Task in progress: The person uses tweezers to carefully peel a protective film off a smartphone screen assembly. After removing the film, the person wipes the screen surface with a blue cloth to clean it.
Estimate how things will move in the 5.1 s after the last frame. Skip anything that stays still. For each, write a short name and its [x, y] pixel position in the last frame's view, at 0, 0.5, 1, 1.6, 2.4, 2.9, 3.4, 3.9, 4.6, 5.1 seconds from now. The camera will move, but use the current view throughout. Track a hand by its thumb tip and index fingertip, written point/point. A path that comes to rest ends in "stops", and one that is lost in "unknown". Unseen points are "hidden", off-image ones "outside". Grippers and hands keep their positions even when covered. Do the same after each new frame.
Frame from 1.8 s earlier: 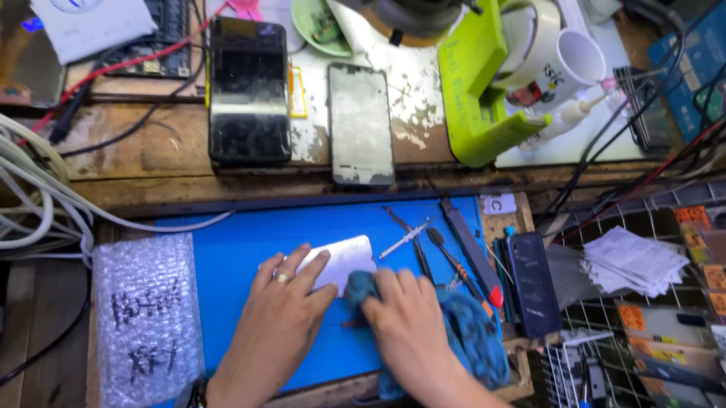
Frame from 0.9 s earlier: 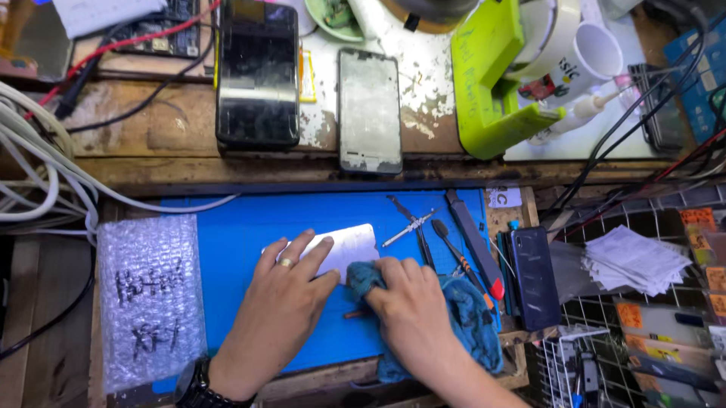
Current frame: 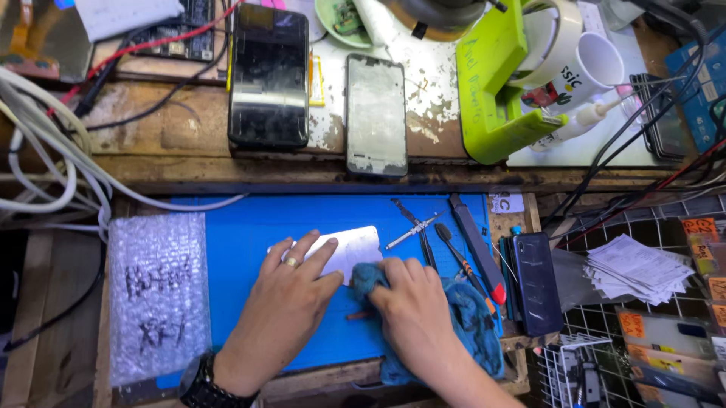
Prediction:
blue cleaning cloth: [451, 320] [452, 307] [449, 304] [451, 318] [464, 317] [465, 305] [463, 301] [464, 309] [456, 299] [458, 308]
right hand: [380, 298]/[370, 289] [372, 284]/[370, 279] [363, 287]/[363, 277] [373, 307]/[368, 301] [399, 281]/[384, 273] [396, 271]/[386, 265] [392, 264]/[386, 259] [396, 268]/[385, 261] [370, 287]/[371, 281] [375, 293]/[373, 288]

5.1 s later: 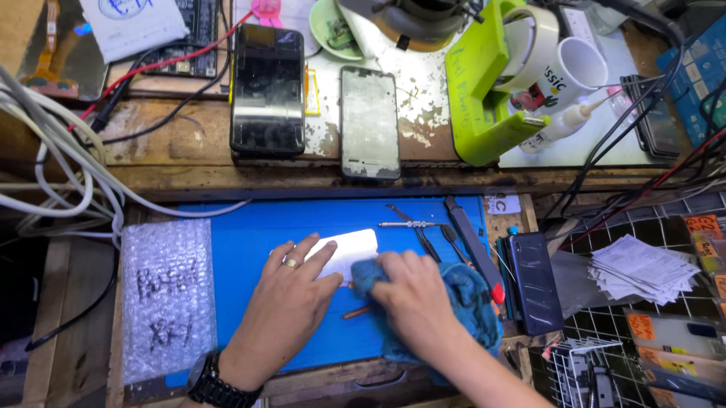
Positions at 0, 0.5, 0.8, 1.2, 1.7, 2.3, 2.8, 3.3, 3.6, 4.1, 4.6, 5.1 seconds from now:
blue cleaning cloth: [456, 306] [458, 298] [462, 303] [458, 303] [457, 305] [462, 295] [469, 313] [461, 301] [453, 297] [454, 290] [455, 291] [523, 362]
smartphone screen assembly: [334, 261] [331, 260] [332, 261] [331, 262] [332, 261] [331, 256] [333, 264] [331, 261] [331, 265] [330, 262] [332, 264] [344, 272]
left hand: [327, 292]/[336, 280] [326, 294]/[335, 282] [327, 293]/[334, 284] [325, 291]/[325, 291] [326, 291]/[324, 292] [329, 291]/[325, 290] [330, 293]/[326, 291] [328, 293]/[323, 294] [329, 294]/[325, 293] [328, 293]/[325, 292] [327, 292]/[322, 291] [343, 303]/[340, 271]
right hand: [376, 293]/[374, 289] [381, 273]/[375, 267] [387, 282]/[378, 278] [384, 298]/[379, 293] [382, 300]/[372, 293] [395, 277]/[386, 274] [402, 290]/[393, 288] [391, 276]/[381, 271] [380, 281]/[376, 280] [378, 264]/[372, 261] [376, 267]/[369, 265] [553, 362]/[550, 314]

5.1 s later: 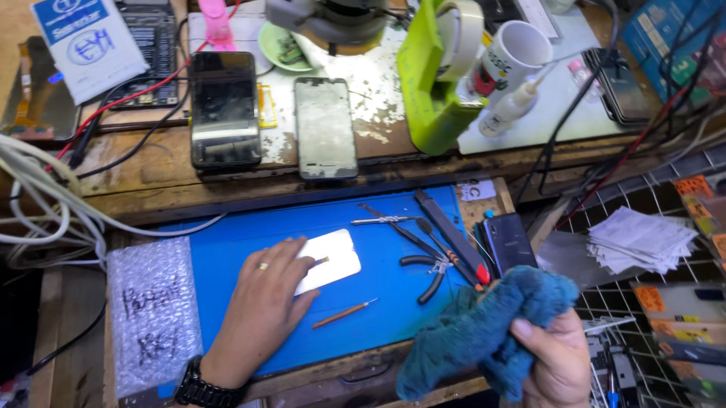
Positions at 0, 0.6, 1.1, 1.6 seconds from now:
blue cleaning cloth: [490, 329] [500, 394] [472, 380] [443, 365]
smartphone screen assembly: [313, 263] [335, 256] [335, 260] [373, 248]
left hand: [316, 292]/[309, 262] [333, 286]/[328, 242] [349, 272]/[340, 231] [362, 229]/[364, 232]
right hand: [517, 324]/[512, 281] outside/[528, 354] [509, 404]/[500, 378] [464, 329]/[469, 319]

